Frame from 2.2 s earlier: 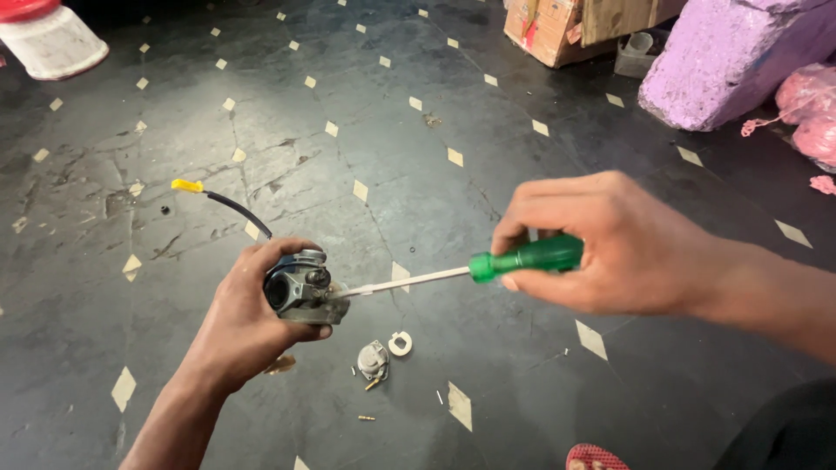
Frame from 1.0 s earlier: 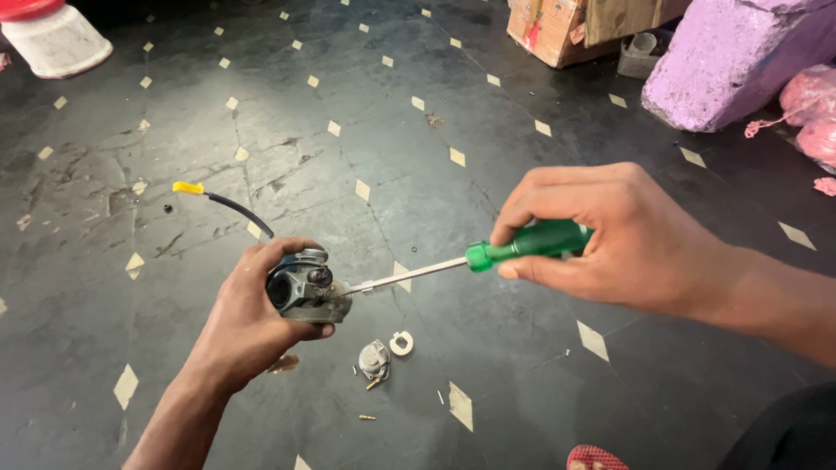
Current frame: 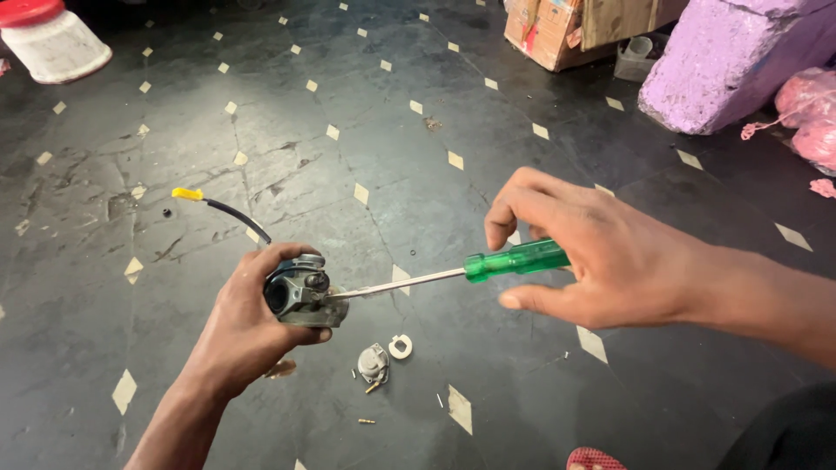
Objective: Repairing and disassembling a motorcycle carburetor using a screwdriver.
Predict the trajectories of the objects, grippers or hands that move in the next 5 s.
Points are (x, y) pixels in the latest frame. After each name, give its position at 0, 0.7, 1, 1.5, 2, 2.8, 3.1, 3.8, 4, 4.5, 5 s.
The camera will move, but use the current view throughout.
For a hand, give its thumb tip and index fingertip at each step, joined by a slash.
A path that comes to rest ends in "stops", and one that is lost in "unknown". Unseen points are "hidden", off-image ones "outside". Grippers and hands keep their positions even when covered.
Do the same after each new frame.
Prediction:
metal carburetor body with wires: (304, 292) (304, 292) (301, 290) (306, 293) (308, 294) (302, 287) (292, 283) (292, 275) (300, 279) (295, 275) (284, 274)
green-handled screwdriver: (465, 270) (465, 274) (460, 262) (463, 260) (468, 278) (465, 259) (463, 267) (466, 273) (469, 268) (468, 287) (463, 262)
left hand: (333, 331)/(314, 254) (331, 331)/(313, 253) (328, 332)/(310, 255) (326, 334)/(311, 259) (331, 333)/(317, 255) (325, 327)/(309, 250) (319, 319)/(302, 246) (319, 317)/(300, 242) (327, 319)/(308, 242) (322, 316)/(301, 237) (316, 313)/(291, 234)
right hand: (513, 293)/(508, 250) (524, 290)/(504, 251) (505, 263)/(490, 246) (500, 276)/(490, 242) (511, 297)/(504, 265) (497, 269)/(486, 240) (496, 262)/(477, 249) (497, 259)/(498, 270) (515, 283)/(506, 256) (491, 281)/(494, 299) (492, 259)/(485, 249)

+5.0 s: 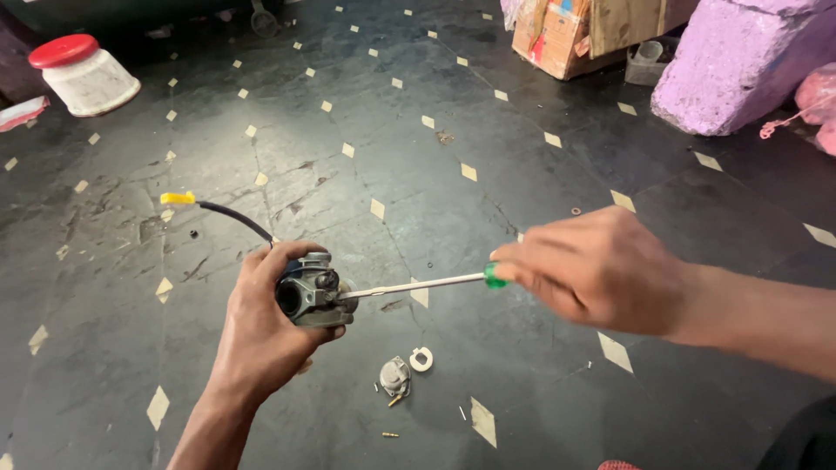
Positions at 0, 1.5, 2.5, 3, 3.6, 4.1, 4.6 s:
metal carburetor body with wires: (313, 291) (315, 296) (269, 361) (421, 370) (472, 333) (496, 330) (507, 283)
green-handled screwdriver: (483, 275) (495, 286) (497, 297) (510, 329) stops
white plastic carburetor float: (421, 359) (421, 359) (421, 359) (421, 359) (421, 359) (421, 359) (430, 344)
left hand: (344, 328)/(319, 253) (342, 327)/(321, 258) (315, 386)/(271, 311) (424, 391)/(418, 316) (471, 394)/(452, 326) (377, 371)/(366, 342) (440, 364)/(435, 329)
right hand: (512, 272)/(504, 262) (518, 312)/(500, 272) (509, 303)/(505, 292) (514, 347)/(504, 325) (498, 284)/(456, 309) (520, 287)/(481, 309) (536, 252)/(494, 263)

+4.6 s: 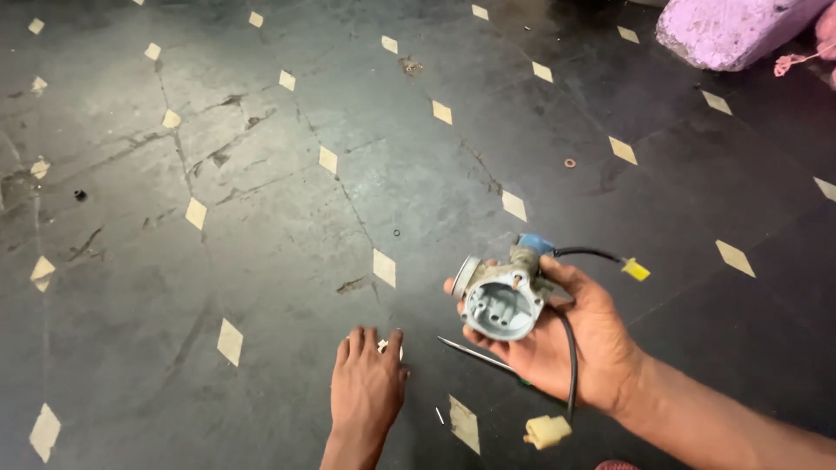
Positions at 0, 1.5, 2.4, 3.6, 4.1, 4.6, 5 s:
metal carburetor body with wires: (502, 300) (466, 399) (517, 351) (477, 436) stops
white plastic carburetor float: (389, 347) (441, 439) outside outside stops
thick brass jet: (354, 414) (354, 414) (354, 414) (456, 457) (473, 446) hidden hidden
left hand: (402, 374)/(396, 329) outside/(421, 406) outside/(334, 465) (451, 465)/(443, 442) outside/(460, 442) (481, 466)/(470, 440) (476, 464)/(469, 441)
right hand: (548, 255)/(481, 266) (499, 371)/(468, 373) (559, 316)/(500, 324) (508, 387)/(466, 410) (507, 393)/(477, 409) (507, 396)/(483, 409) (506, 392)/(475, 410)

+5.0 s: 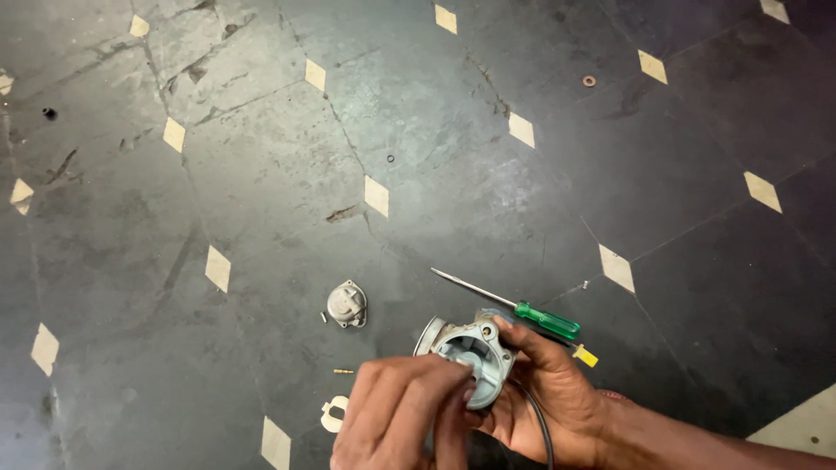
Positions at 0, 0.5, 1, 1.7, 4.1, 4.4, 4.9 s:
left hand: (464, 387)/(456, 363) (470, 392)/(463, 360) (466, 390)/(459, 368) (468, 390)/(457, 372) (430, 355)/(420, 359) (462, 287)/(449, 309) unknown

